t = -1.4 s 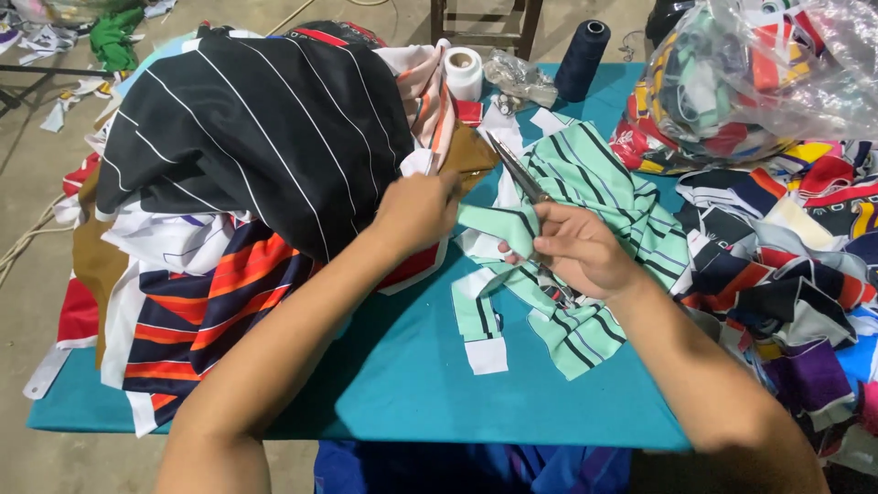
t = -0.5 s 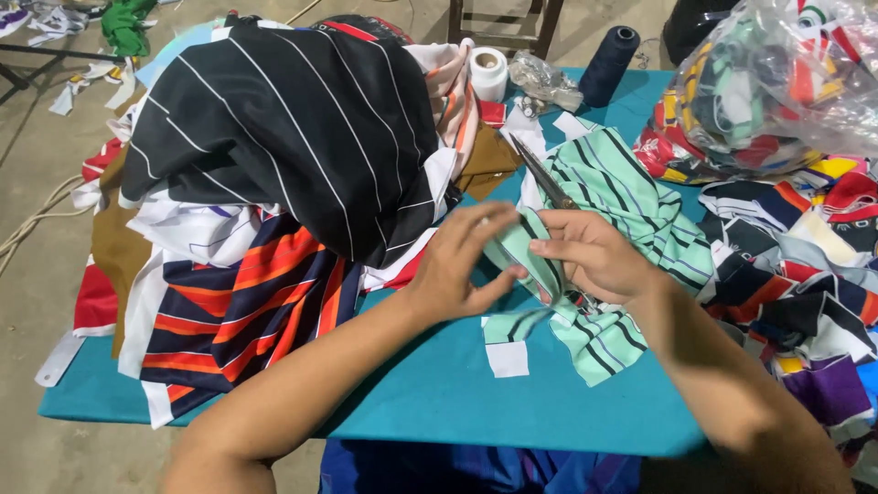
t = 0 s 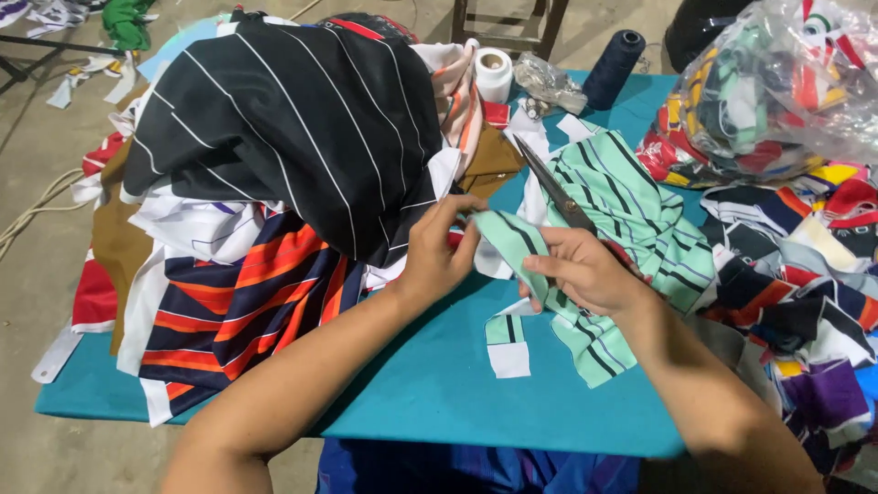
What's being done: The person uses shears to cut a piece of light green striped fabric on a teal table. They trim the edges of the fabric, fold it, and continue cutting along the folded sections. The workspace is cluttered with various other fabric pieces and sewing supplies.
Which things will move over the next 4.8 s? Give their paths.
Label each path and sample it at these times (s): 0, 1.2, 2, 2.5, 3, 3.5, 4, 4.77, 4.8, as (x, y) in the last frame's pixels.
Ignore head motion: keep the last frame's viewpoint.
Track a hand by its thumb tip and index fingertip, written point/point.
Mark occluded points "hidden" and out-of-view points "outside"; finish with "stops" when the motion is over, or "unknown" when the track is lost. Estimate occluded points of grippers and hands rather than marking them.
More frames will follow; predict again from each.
light green striped fabric strip with white ends: (519, 247) (493, 257) (515, 258) (515, 271) (519, 266) (508, 267) (509, 271) (517, 271) (516, 272)
left hand: (483, 224)/(488, 209) (471, 218)/(487, 250) (460, 242)/(481, 177) (502, 246)/(513, 241) (498, 246)/(499, 236) (513, 266)/(510, 251) (506, 250)/(502, 251) (499, 257)/(507, 253) (498, 258)/(506, 255)
right hand: (525, 264)/(513, 265) (499, 269)/(523, 290) (515, 257)/(507, 263) (512, 261)/(505, 270) (515, 266)/(507, 269) (509, 262)/(498, 267) (517, 268)/(504, 270) (534, 288)/(525, 283) (544, 287)/(539, 277)

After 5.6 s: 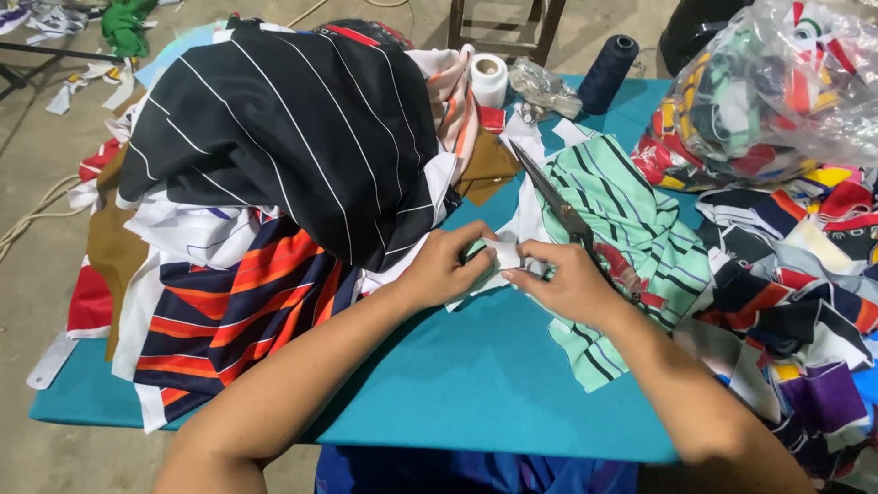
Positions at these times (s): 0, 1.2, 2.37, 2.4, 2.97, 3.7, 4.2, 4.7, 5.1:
light green striped fabric strip with white ends: (494, 263) (511, 266) (557, 235) (557, 235) (551, 228) (551, 226) (546, 229) (549, 228) (475, 253)
left hand: (489, 246)/(490, 255) (506, 252)/(518, 254) (493, 263)/(496, 269) (492, 262)/(494, 269) (477, 251)/(470, 252) (476, 245)/(464, 243) (467, 256)/(472, 237) (469, 244)/(470, 231) (468, 233)/(472, 232)
right hand: (509, 275)/(510, 270) (526, 251)/(522, 237) (657, 177)/(647, 172) (659, 178)/(648, 174) (642, 193)/(634, 190) (653, 191)/(640, 190) (650, 194)/(645, 188) (643, 175)/(635, 175) (492, 234)/(485, 234)

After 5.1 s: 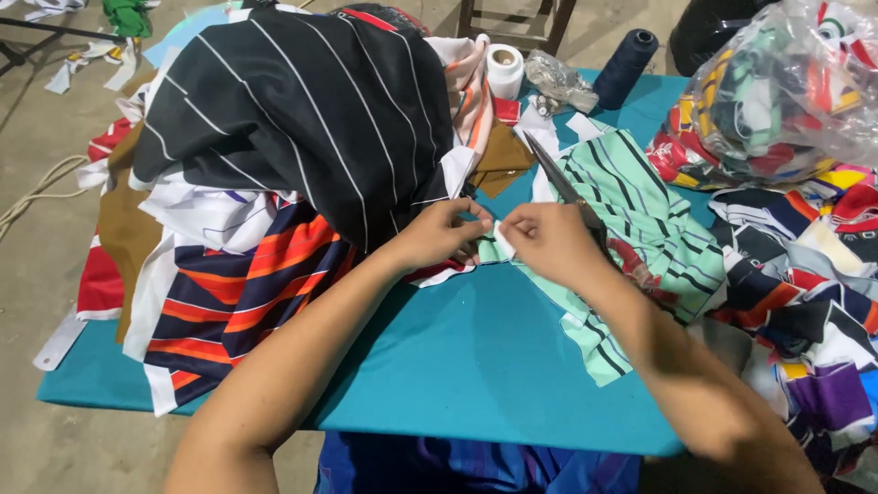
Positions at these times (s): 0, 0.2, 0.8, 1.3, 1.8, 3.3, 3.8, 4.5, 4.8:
light green striped fabric strip with white ends: (494, 246) (484, 246) (521, 241) (503, 254) (511, 246) (513, 242) (531, 229) (519, 231) (519, 230)
left hand: (488, 225)/(490, 224) (485, 217)/(487, 228) (487, 243)/(491, 230) (498, 229)/(502, 238) (498, 233)/(516, 235) (498, 233)/(506, 219) (503, 231)/(512, 226) (503, 239)/(514, 223) (501, 240)/(513, 223)
right hand: (512, 227)/(504, 227) (492, 233)/(486, 235) (554, 225)/(562, 229) (491, 263)/(508, 248) (499, 250)/(506, 247) (533, 231)/(531, 225) (564, 217)/(564, 210) (517, 241)/(519, 236) (514, 244)/(509, 240)

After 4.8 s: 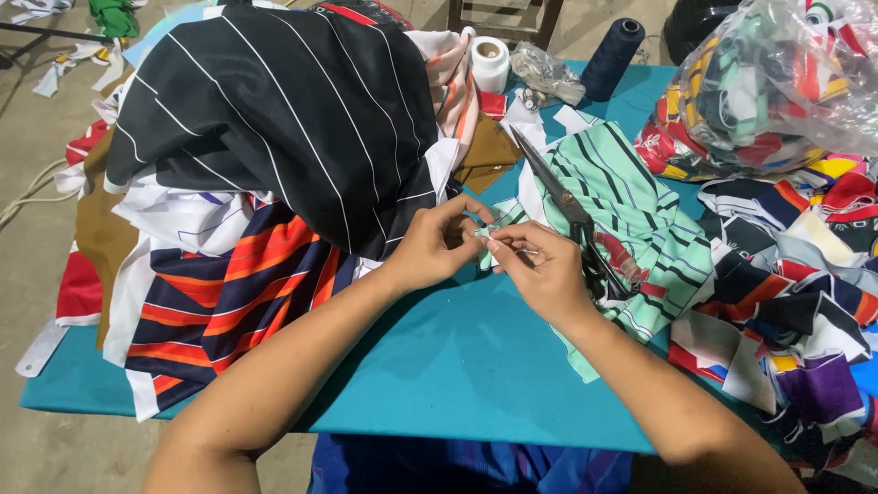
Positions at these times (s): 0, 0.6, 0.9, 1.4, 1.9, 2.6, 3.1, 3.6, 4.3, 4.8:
light green striped fabric strip with white ends: (499, 228) (490, 236) (508, 249) (507, 235) (506, 237) (503, 226) stops
left hand: (481, 238)/(493, 221) (476, 247)/(492, 224) (481, 268)/(510, 261) (449, 225)/(484, 206) (457, 230)/(473, 221) (453, 212)/(461, 200) stops
right hand: (495, 242)/(490, 239) (505, 245)/(499, 228) (496, 265)/(482, 220) (520, 246)/(528, 242) (525, 238)/(521, 235) (530, 244)/(537, 222) (535, 240)/(531, 229) (535, 241)/(539, 219) (538, 237)/(541, 222) (535, 236)/(540, 230)

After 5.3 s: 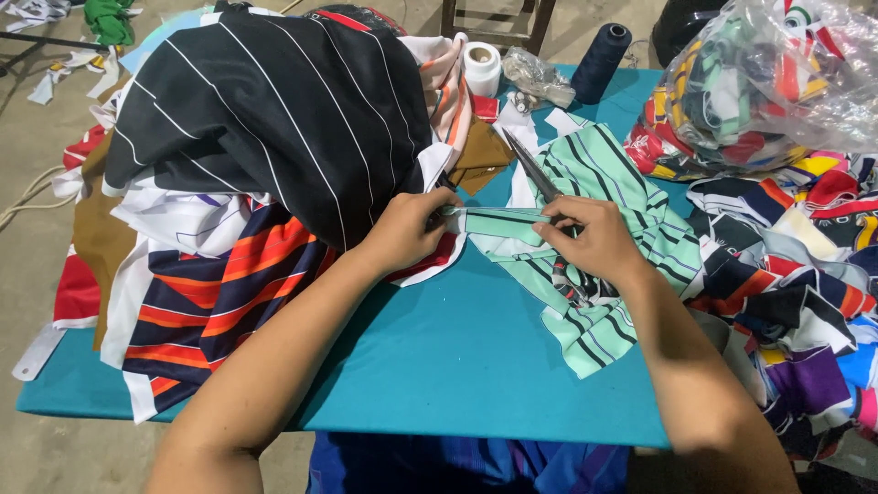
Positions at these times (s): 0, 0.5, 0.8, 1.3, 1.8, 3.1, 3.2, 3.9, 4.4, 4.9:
light green striped fabric strip with white ends: (499, 224) (494, 223) (495, 222) (507, 220) (516, 231) (518, 251) (519, 252) (517, 253) (500, 269) (495, 278)
left hand: (445, 222)/(459, 207) (442, 216)/(454, 204) (443, 216)/(453, 205) (451, 212)/(458, 200) (471, 248)/(482, 218) (496, 290)/(492, 282) (496, 287)/(499, 275) (494, 297)/(491, 294) (479, 254)/(486, 220) (478, 256)/(484, 250)
right hand: (540, 224)/(543, 217) (531, 231)/(530, 229) (536, 235)/(534, 218) (549, 219)/(551, 191) (557, 213)/(554, 202) (540, 219)/(536, 206) (539, 219)/(536, 206) (538, 221)/(534, 208) (509, 249)/(499, 243) (499, 259)/(496, 258)

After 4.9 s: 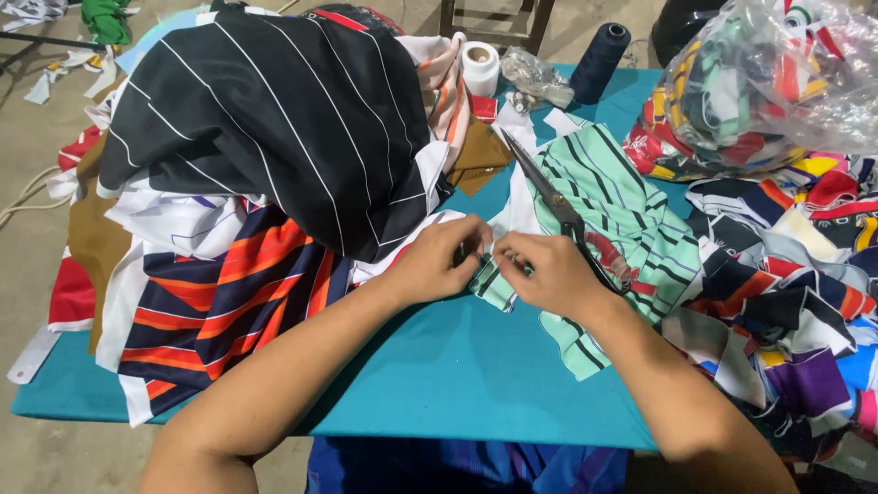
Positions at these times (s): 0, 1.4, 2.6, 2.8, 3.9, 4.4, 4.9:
light green striped fabric strip with white ends: (494, 279) (499, 246) (496, 249) (499, 248) (496, 248) stops
left hand: (476, 257)/(482, 250) (479, 254)/(488, 242) (487, 241)/(488, 232) (494, 251)/(491, 241) (478, 239)/(492, 234) (483, 248)/(485, 236) (483, 249)/(488, 235)
right hand: (498, 260)/(495, 259) (514, 244)/(508, 237) (498, 248)/(495, 237) (506, 243)/(499, 233) (517, 246)/(496, 244) (506, 246)/(492, 229) (495, 252)/(496, 238)

